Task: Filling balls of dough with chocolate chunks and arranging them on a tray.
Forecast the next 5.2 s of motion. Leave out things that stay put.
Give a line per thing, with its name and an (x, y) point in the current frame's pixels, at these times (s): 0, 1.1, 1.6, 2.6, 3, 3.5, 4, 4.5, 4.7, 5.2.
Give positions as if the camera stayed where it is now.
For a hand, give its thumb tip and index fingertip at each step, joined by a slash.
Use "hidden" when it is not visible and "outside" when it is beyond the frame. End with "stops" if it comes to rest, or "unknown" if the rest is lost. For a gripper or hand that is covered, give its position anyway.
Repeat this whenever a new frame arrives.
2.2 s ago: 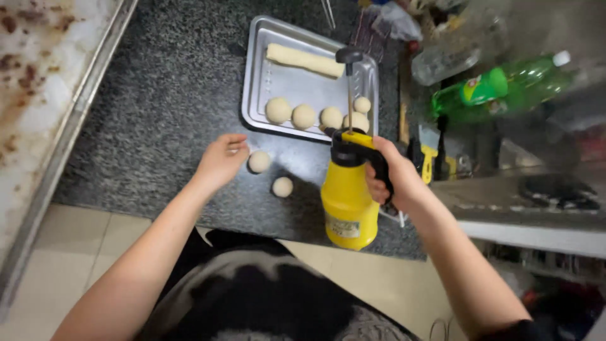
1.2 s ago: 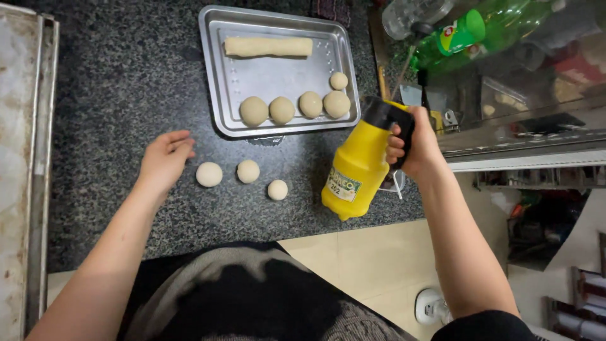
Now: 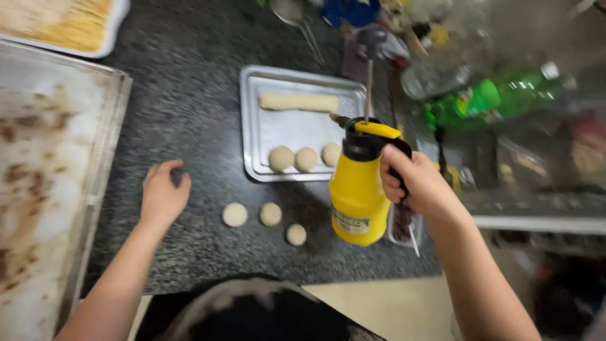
yellow pump spray bottle: (362, 185) (179, 57) stops
small dough ball: (296, 234) (296, 234) (297, 239) (313, 223) (320, 221) (305, 234) (310, 245) (312, 235) (307, 236) (295, 236)
left hand: (185, 176)/(177, 163) (165, 179)/(157, 165) (166, 194)/(155, 180) (167, 205)/(160, 199) (163, 207)/(159, 199) (162, 207)/(159, 199) (161, 207)/(156, 198) (161, 206)/(154, 201) (159, 207)/(152, 201) (155, 211)/(151, 203)
right hand: (395, 142)/(391, 167) (293, 194)/(296, 189) (289, 239)/(304, 226) (306, 221)/(311, 217) (309, 225)/(308, 218) (298, 234)/(298, 226) (301, 246)/(304, 234) (300, 234)/(307, 220) (294, 222)/(293, 210) (289, 237)/(301, 218)

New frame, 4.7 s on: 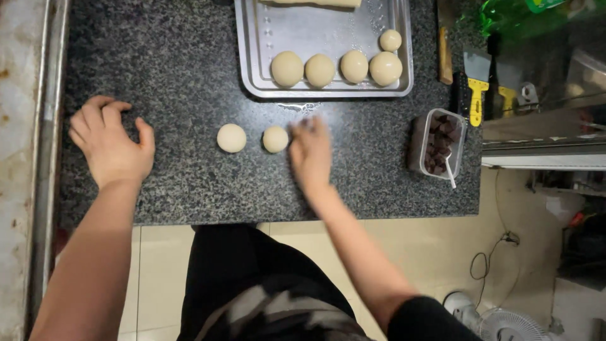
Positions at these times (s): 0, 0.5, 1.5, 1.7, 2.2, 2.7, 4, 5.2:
small dough ball: (320, 161) (305, 162) (301, 160) (306, 159) outside outside hidden hidden
small dough ball: (276, 138) (276, 138) (276, 138) (276, 138) (276, 138) hidden (284, 124) (332, 148)
left hand: (136, 128)/(125, 120) (133, 132)/(126, 123) (132, 126)/(117, 116) (141, 124)/(123, 110) (158, 127)/(142, 108) (161, 125)/(141, 100) (146, 114)/(128, 97) (145, 113)/(133, 96)
right hand: (303, 144)/(302, 130) (298, 164)/(311, 140) (288, 162)/(315, 143) (298, 161)/(327, 144) outside outside (276, 128)/(288, 109) (315, 154)/(318, 141)

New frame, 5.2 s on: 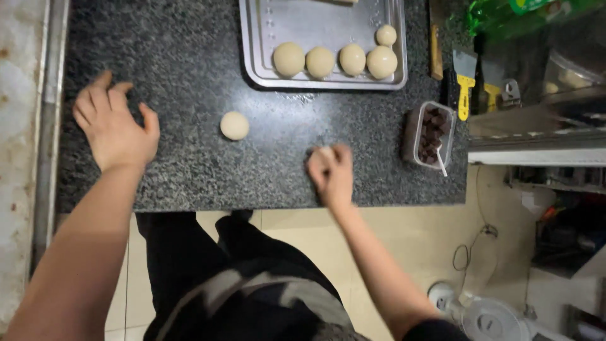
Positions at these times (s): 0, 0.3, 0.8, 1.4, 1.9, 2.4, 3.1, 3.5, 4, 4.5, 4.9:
small dough ball: (326, 155) (299, 158) (314, 166) (305, 158) (298, 151) (305, 157) (305, 157) (305, 157) (305, 157) (305, 157) (315, 172)
small steel tray: (323, 27) (323, 27) (323, 27) (323, 27) (323, 27) (324, 23) (324, 14) stops
right hand: (309, 161)/(312, 148) (293, 167)/(293, 150) (296, 167)/(299, 156) (294, 138)/(294, 125) (289, 149)/(307, 126) (331, 91)/(324, 94) (299, 118)/(294, 87) (365, 126)/(358, 131) (367, 144)/(349, 139) (337, 155)/(342, 150) (305, 171)/(309, 159)

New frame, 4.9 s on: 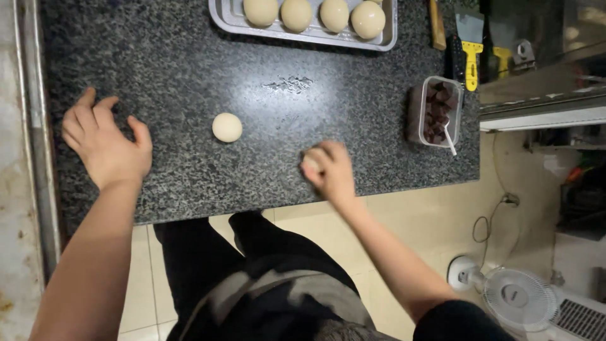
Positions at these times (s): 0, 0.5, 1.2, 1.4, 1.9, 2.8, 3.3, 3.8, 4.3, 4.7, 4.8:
small dough ball: (313, 163) (311, 133) (304, 159) (280, 147) (280, 157) outside outside outside hidden hidden hidden
dough ball: (226, 127) (226, 127) (226, 127) (226, 127) (226, 127) (226, 127) (226, 127) (226, 127) (219, 127) (287, 135) (301, 105)
left hand: (127, 132)/(114, 112) (127, 126)/(114, 111) (124, 128)/(109, 115) (122, 128)/(108, 117) (122, 132)/(109, 113) (148, 125)/(132, 105) (155, 138)/(141, 113) (151, 120)/(122, 97) (130, 119)/(109, 99) (124, 120)/(107, 103) (125, 119)/(109, 105)
right hand: (302, 164)/(304, 152) (297, 135)/(302, 121) (289, 155)/(299, 135) (263, 153)/(285, 117) (275, 182)/(315, 139) outside outside (132, 109)/(123, 84) (213, 137)/(215, 111) (296, 118)/(284, 118) (297, 98)/(298, 88)

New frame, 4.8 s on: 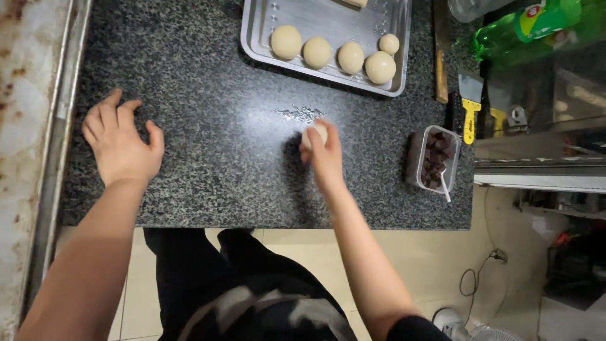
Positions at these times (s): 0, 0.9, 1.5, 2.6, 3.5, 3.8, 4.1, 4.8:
dough ball: (314, 136) (307, 157) hidden hidden (266, 172) (268, 172) (252, 156) outside
left hand: (148, 127)/(135, 112) (147, 126)/(134, 110) (147, 123)/(136, 109) (150, 124)/(136, 108) (149, 124)/(134, 108) (150, 126)/(135, 108) (159, 127)/(139, 105) (172, 126)/(157, 104)
right hand: (312, 130)/(313, 120) (323, 145)/(324, 144) (303, 178)/(306, 167) (277, 176)/(278, 166) (254, 186)/(292, 147) (260, 189)/(294, 150) (243, 169)/(275, 135) outside

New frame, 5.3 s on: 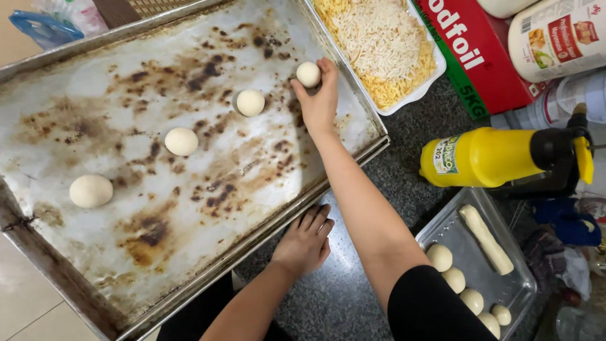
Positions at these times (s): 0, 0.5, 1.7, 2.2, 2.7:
left hand: (325, 242)/(328, 221) (325, 241)/(328, 220) (330, 239)/(332, 215) (346, 246)/(349, 228) (392, 249)/(393, 231)
right hand: (294, 80)/(324, 58) (296, 87)/(329, 66) (330, 182)/(331, 173) outside/(427, 335) outside

